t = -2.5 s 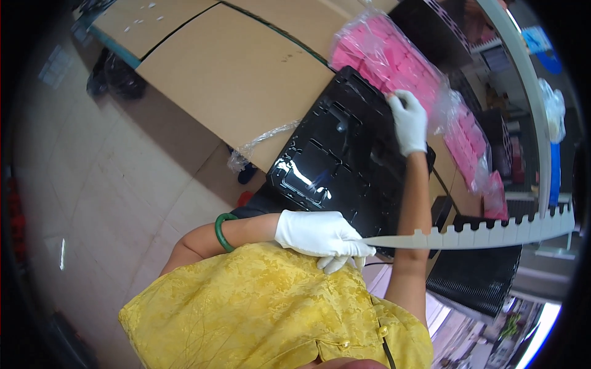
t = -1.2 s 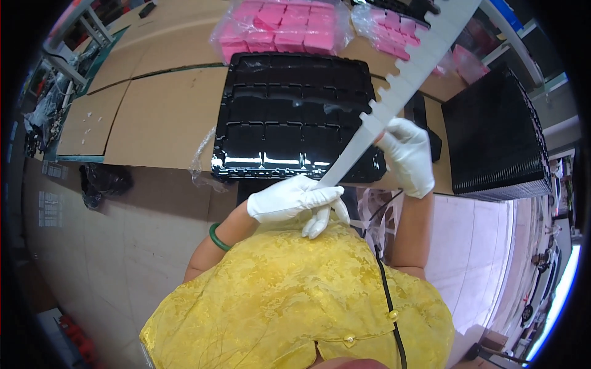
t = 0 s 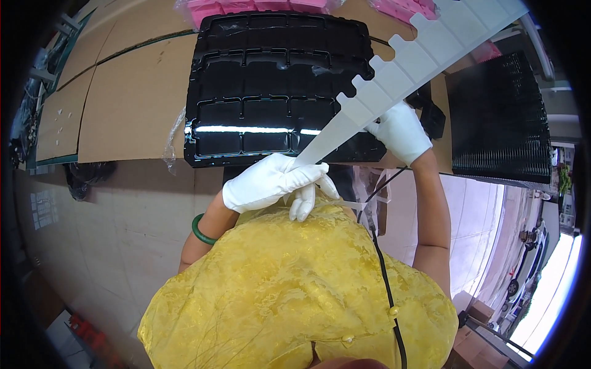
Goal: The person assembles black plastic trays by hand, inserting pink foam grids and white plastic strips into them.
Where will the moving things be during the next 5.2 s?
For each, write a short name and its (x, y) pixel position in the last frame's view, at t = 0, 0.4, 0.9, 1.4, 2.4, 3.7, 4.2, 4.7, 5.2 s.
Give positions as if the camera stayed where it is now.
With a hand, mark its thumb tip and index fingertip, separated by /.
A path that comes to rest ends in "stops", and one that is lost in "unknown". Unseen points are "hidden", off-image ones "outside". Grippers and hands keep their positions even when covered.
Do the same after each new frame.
white notched plastic strip: (397, 81) (402, 77) (439, 29) (439, 18) (378, 36) (389, 83) (391, 83) (394, 83) (397, 86)
right hand: (364, 121)/(367, 114) (363, 115)/(367, 114) (359, 124)/(365, 126) (358, 119)/(363, 121) (373, 119)/(370, 116) (374, 120)/(372, 114) (364, 118)/(368, 117) (370, 123)/(371, 120) (370, 128)/(373, 125)

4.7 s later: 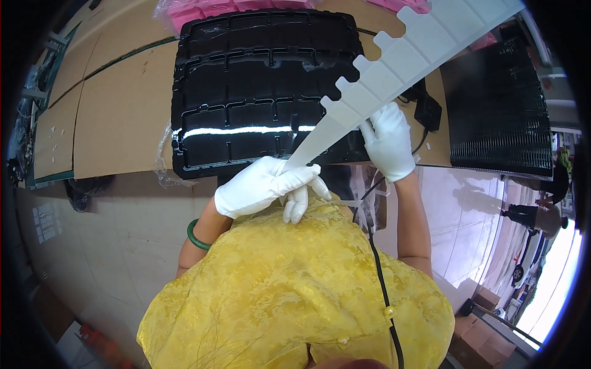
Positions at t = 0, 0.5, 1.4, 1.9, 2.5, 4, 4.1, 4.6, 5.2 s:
white notched plastic strip: (383, 79) (385, 82) (390, 84) (371, 63) (448, 62) (430, 83) (431, 84) (435, 80) (433, 79)
small white adhesive tab: hidden hidden hidden hidden (357, 110) (209, 133) (209, 132) (210, 131) (206, 134)
left hand: (312, 164)/(318, 198) (311, 163)/(318, 198) (312, 162)/(318, 196) (327, 169)/(325, 200) (330, 176)/(327, 209) (293, 183)/(310, 207) (296, 186)/(311, 209) stops
right hand: (361, 121)/(363, 118) (362, 126)/(364, 123) (403, 153)/(406, 151) (428, 189)/(429, 185) (337, 117)/(336, 115) (209, 125)/(212, 117) (209, 124)/(212, 116) (210, 124)/(213, 116) (203, 126)/(208, 122)

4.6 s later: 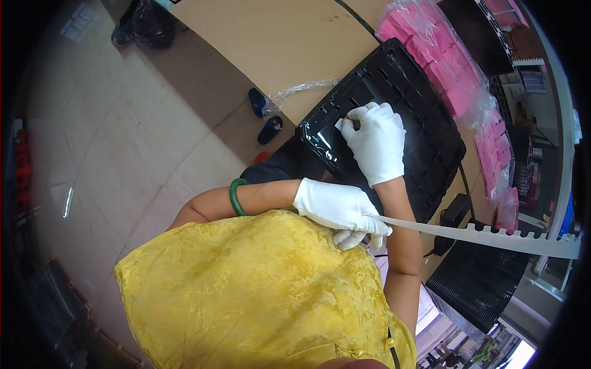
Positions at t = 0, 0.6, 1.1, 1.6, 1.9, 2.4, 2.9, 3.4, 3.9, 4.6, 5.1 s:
white notched plastic strip: (485, 238) (485, 237) (488, 238) (489, 236) (487, 236) (487, 238) (480, 241) (499, 224) (535, 217) stops
left hand: (384, 231)/(370, 248) (385, 231)/(367, 248) (383, 233)/(365, 249) (383, 233)/(366, 249) (385, 235)/(366, 250) (385, 234)/(365, 250) (384, 235)/(365, 251) (398, 272)/(417, 232) (377, 252)/(381, 234) (455, 42)/(442, 38) (441, 33)/(442, 35)
right hand: (347, 121)/(354, 119) (345, 118)/(350, 120) (350, 124)/(353, 123) (348, 128)/(352, 129) (345, 124)/(349, 124) (344, 133)/(347, 130) (425, 221)/(426, 221) (409, 307)/(413, 308) (445, 57)/(445, 52) (446, 46)/(448, 40) (450, 45)/(448, 40)

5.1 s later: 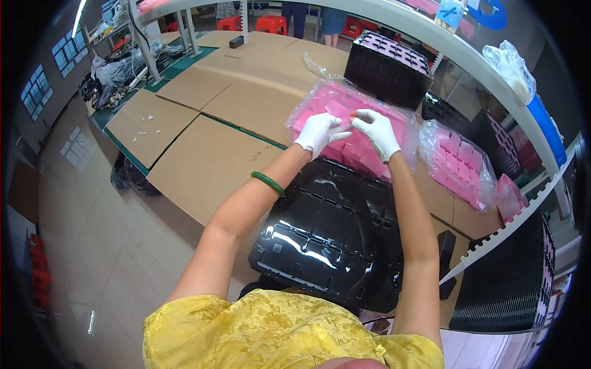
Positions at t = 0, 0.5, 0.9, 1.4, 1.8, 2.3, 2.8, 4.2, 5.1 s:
pink foam grid sheet: (351, 127) (351, 127) (353, 130) (353, 129) (366, 135) (354, 107) (356, 208) (336, 227) (330, 219)
left hand: (339, 116)/(342, 117) (335, 110)/(341, 115) (347, 121)/(347, 122) (348, 114)/(348, 115) (338, 123)/(339, 124) (304, 82)/(327, 102) (372, 228)/(391, 214) (295, 205)/(289, 182) (285, 187)/(281, 167)
right hand: (352, 121)/(352, 115) (348, 122)/(351, 115) (355, 121)/(352, 120) (357, 121)/(353, 122) (376, 101)/(374, 100) (385, 100)/(380, 96) (430, 221)/(437, 164) (400, 217)/(410, 206) (399, 234)/(415, 221)

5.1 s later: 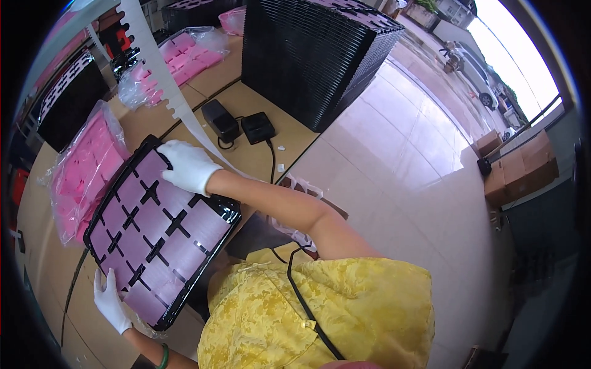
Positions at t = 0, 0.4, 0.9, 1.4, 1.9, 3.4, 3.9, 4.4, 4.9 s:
pink foam grid sheet: (152, 231) (156, 231) (152, 240) (148, 232) (153, 234) (125, 210) (142, 219) (142, 223) (146, 223)
left hand: (109, 271)/(97, 267) (118, 271)/(104, 268) (124, 276)/(111, 271) (119, 275)/(106, 269) (125, 269)/(109, 266) (109, 274)/(88, 261) (121, 273)/(110, 267) (124, 280)/(107, 268) (140, 283)/(123, 271)
right hand: (165, 174)/(163, 150) (211, 189)/(205, 167) (203, 196)/(202, 181) (171, 168)/(175, 158) (180, 171)/(176, 152) (179, 154)/(174, 126) (192, 174)/(191, 150) (203, 183)/(200, 147) (206, 185)/(201, 150)

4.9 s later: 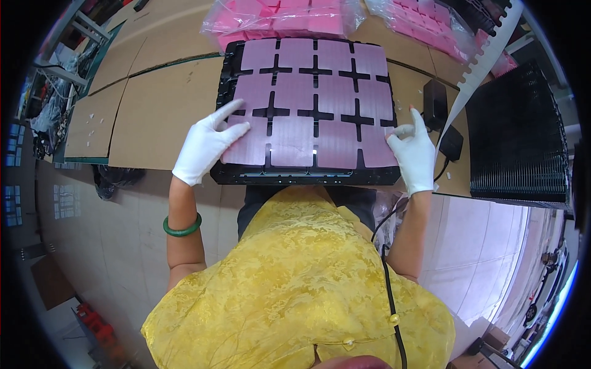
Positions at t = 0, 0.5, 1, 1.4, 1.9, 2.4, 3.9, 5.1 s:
pink foam grid sheet: (314, 97) (311, 101) (309, 107) (309, 105) (306, 106) (303, 104) stops
left hand: (246, 127)/(240, 102) (237, 139)/(234, 120) (240, 142)/(236, 126) (238, 139)/(235, 123) (230, 147)/(225, 124) (231, 145)/(231, 126) (234, 147)/(230, 129) (238, 148)/(234, 129)
right hand: (390, 134)/(411, 108) (388, 142)/(407, 113) (383, 148)/(398, 118) (382, 136)/(394, 114) (390, 128)/(390, 114) (388, 115)/(390, 100) (374, 101)/(384, 109) (377, 102)/(390, 104)

